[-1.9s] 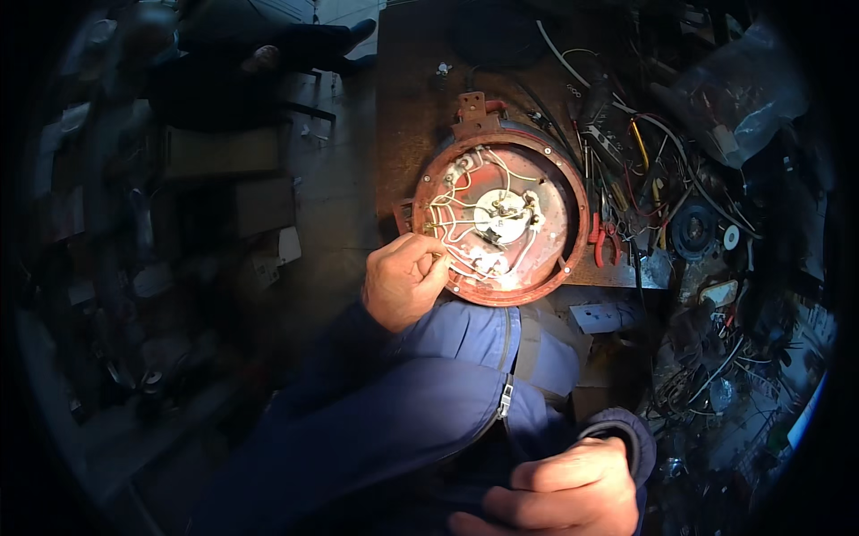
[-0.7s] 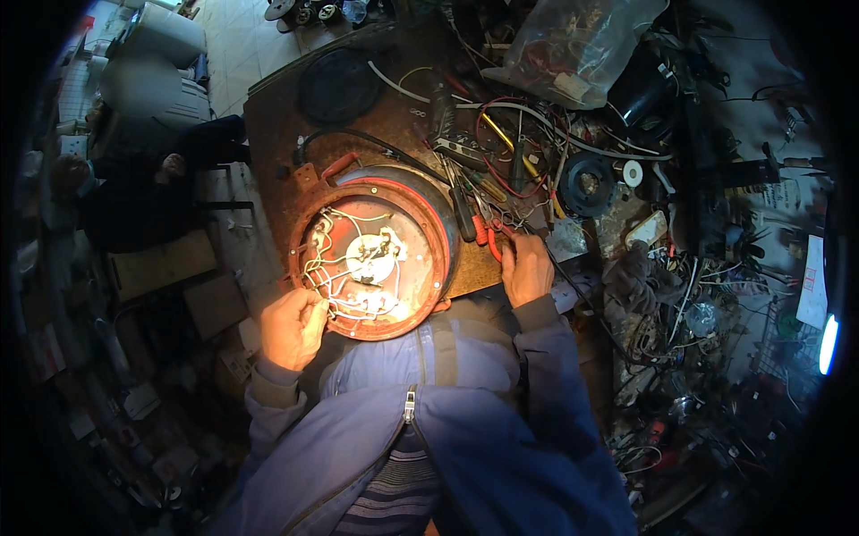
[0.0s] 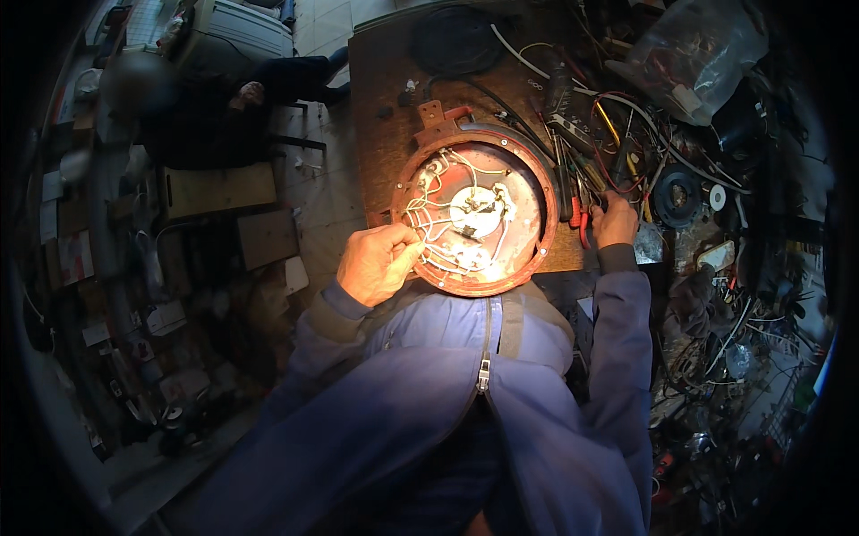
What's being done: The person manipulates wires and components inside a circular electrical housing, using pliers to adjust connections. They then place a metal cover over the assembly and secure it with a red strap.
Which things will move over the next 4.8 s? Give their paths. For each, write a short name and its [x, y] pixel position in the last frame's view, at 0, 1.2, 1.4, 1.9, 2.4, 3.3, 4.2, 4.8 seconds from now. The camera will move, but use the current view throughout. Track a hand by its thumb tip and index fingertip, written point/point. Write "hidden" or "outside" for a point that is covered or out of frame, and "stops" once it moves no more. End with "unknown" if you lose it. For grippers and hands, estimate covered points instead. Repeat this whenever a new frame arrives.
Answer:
left hand: [419, 248]/[413, 246] [424, 243]/[426, 236] [428, 243]/[430, 233] [443, 243]/[447, 233] [444, 243]/[450, 236] [386, 218]/[403, 210] [395, 217]/[410, 207] [399, 218]/[412, 207]
right hand: [596, 207]/[604, 194] [458, 260]/[458, 246] [457, 255]/[457, 243] [463, 255]/[464, 251] [460, 265]/[455, 242] [452, 261]/[454, 241] [456, 260]/[454, 252] [460, 261]/[456, 250]

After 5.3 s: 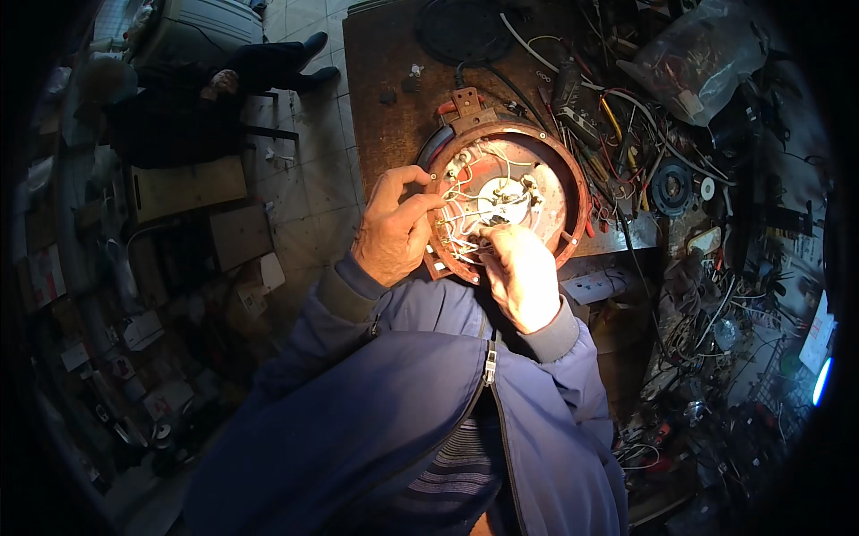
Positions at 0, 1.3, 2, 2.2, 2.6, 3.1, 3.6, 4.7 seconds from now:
left hand: [420, 211]/[438, 200] [461, 256]/[462, 233] [461, 253]/[459, 236] [462, 253]/[457, 236] [459, 251]/[452, 239] [453, 239]/[450, 226] [437, 244]/[433, 232] [439, 249]/[433, 239]
right hand: [488, 253]/[487, 238] [488, 256]/[496, 245] [477, 256]/[481, 245] [478, 257]/[482, 246] [479, 255]/[482, 247] [476, 246]/[476, 242] [480, 241]/[480, 241] [478, 245]/[476, 260]

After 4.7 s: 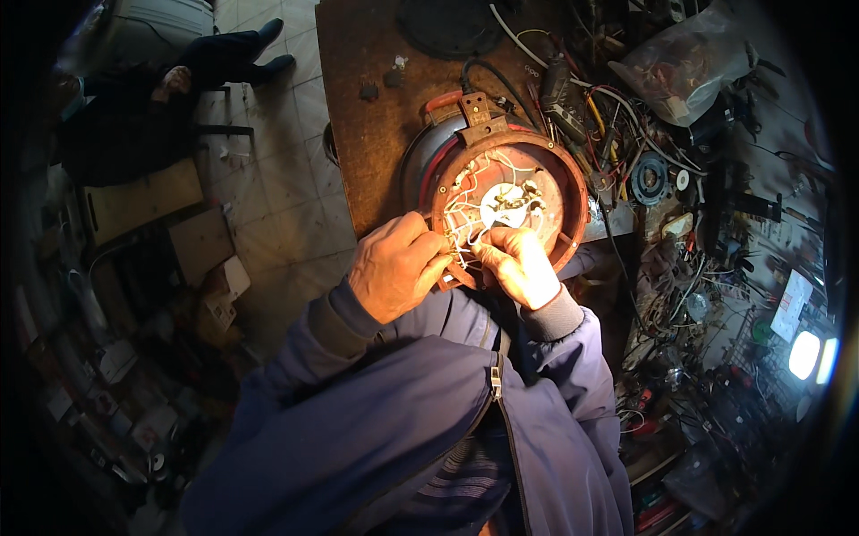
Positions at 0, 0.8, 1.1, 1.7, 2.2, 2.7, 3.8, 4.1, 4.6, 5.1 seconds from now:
black power cord with plug: [608, 234] [608, 234] [608, 234] [608, 234] [608, 234] [608, 234] [608, 234] [647, 296] [634, 290] [622, 292]
left hand: [445, 260]/[438, 251] [442, 257]/[444, 247] [432, 228]/[434, 215] [433, 271]/[409, 234] [435, 268]/[408, 230] [388, 281]/[372, 263] [487, 284]/[486, 279] [520, 288]/[521, 282] [541, 289]/[538, 280] [543, 294]/[536, 287]
right hand: [479, 251]/[477, 264] [490, 252]/[493, 251] [493, 257]/[494, 246] [552, 263]/[558, 266] [551, 257]/[559, 262] [590, 233]/[591, 236] [605, 316]/[604, 316] [634, 344]/[631, 342] [654, 335]/[652, 334] [678, 356]/[677, 355]

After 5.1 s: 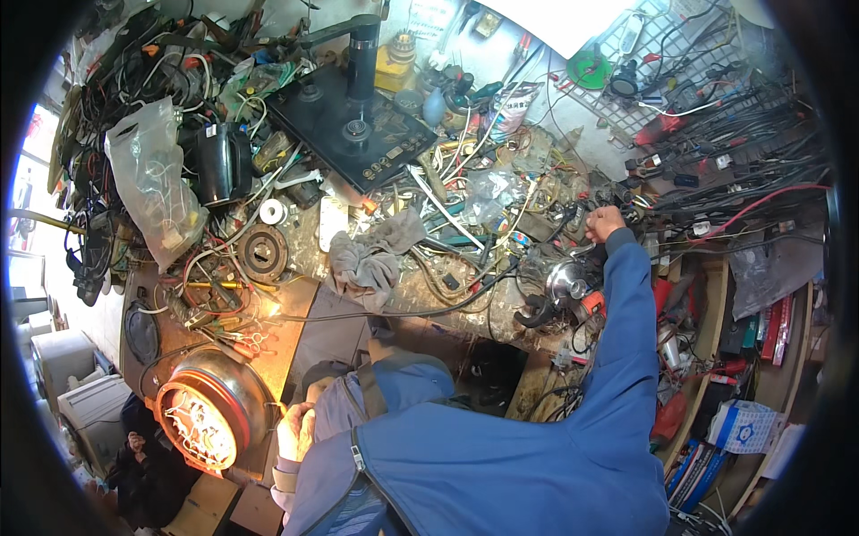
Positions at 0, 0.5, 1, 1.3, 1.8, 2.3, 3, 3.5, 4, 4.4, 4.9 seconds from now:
black power cord with plug: [389, 316] [388, 316] [388, 316] [388, 316] [388, 316] [406, 317] [408, 323] [410, 311] [403, 301] [352, 306] [352, 306]
stainless steel kettle with black handle: [564, 284] [564, 284] [562, 285] [560, 285] [496, 217] [487, 214] stops
left hand: [310, 412]/[312, 408] [306, 406]/[308, 401] [314, 388]/[315, 383] [315, 391]/[317, 386] [315, 395]/[312, 388] [311, 395]/[309, 389] [310, 395]/[308, 391] [310, 394]/[309, 390] [331, 390]/[327, 388] [339, 388]/[339, 385] [333, 388]/[332, 385]
right hand: [587, 218]/[586, 218] [588, 223]/[589, 238] [541, 303]/[541, 314] [535, 301]/[536, 309] [484, 256]/[497, 265] [566, 222]/[560, 233] [573, 224]/[572, 214] [580, 231]/[590, 226] [593, 220]/[603, 214] [608, 202]/[616, 198] [593, 187]/[604, 184]

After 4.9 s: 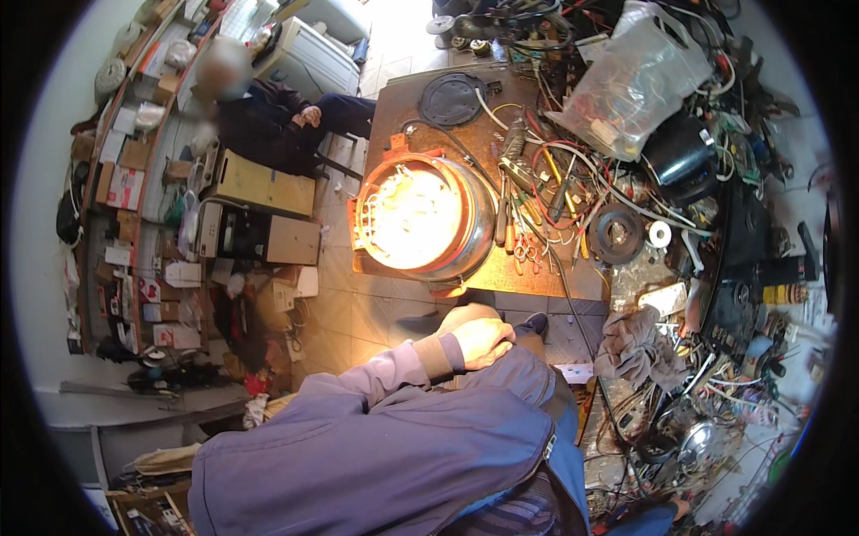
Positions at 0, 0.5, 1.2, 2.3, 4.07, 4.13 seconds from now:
stainless steel kettle with black handle: [685, 440] [685, 440] [694, 407] hidden hidden hidden
left hand: [507, 347]/[507, 341] [458, 327]/[459, 322] [448, 322]/[451, 318] [389, 280]/[385, 246] [380, 261]/[382, 221] [380, 262]/[383, 225]
right hand: [689, 493]/[691, 501] [675, 434]/[682, 437] [666, 404]/[674, 415] [520, 288]/[533, 264] [498, 291]/[511, 277] [496, 297]/[506, 287]

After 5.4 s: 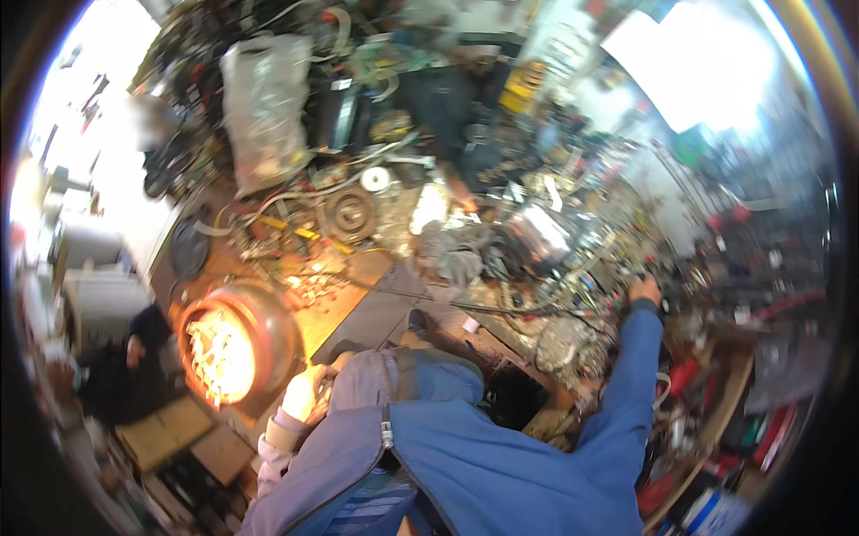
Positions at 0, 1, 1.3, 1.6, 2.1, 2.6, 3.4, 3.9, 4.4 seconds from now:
black power cord with plug: [450, 304] [361, 290] stops
left hand: [336, 384]/[333, 375] [352, 380]/[348, 373] [335, 389]/[332, 382] [286, 415]/[284, 409] [225, 403]/[222, 401] [228, 397]/[223, 396] [221, 369]/[220, 361] [228, 378]/[229, 370] [214, 384]/[211, 379]
right hand: [635, 280]/[645, 278] [639, 259]/[651, 255] [387, 343]/[380, 328] [350, 347]/[342, 335] [278, 368]/[274, 363] [255, 375]/[251, 369] [252, 376]/[247, 368] [258, 376]/[253, 367] [251, 374]/[247, 367]

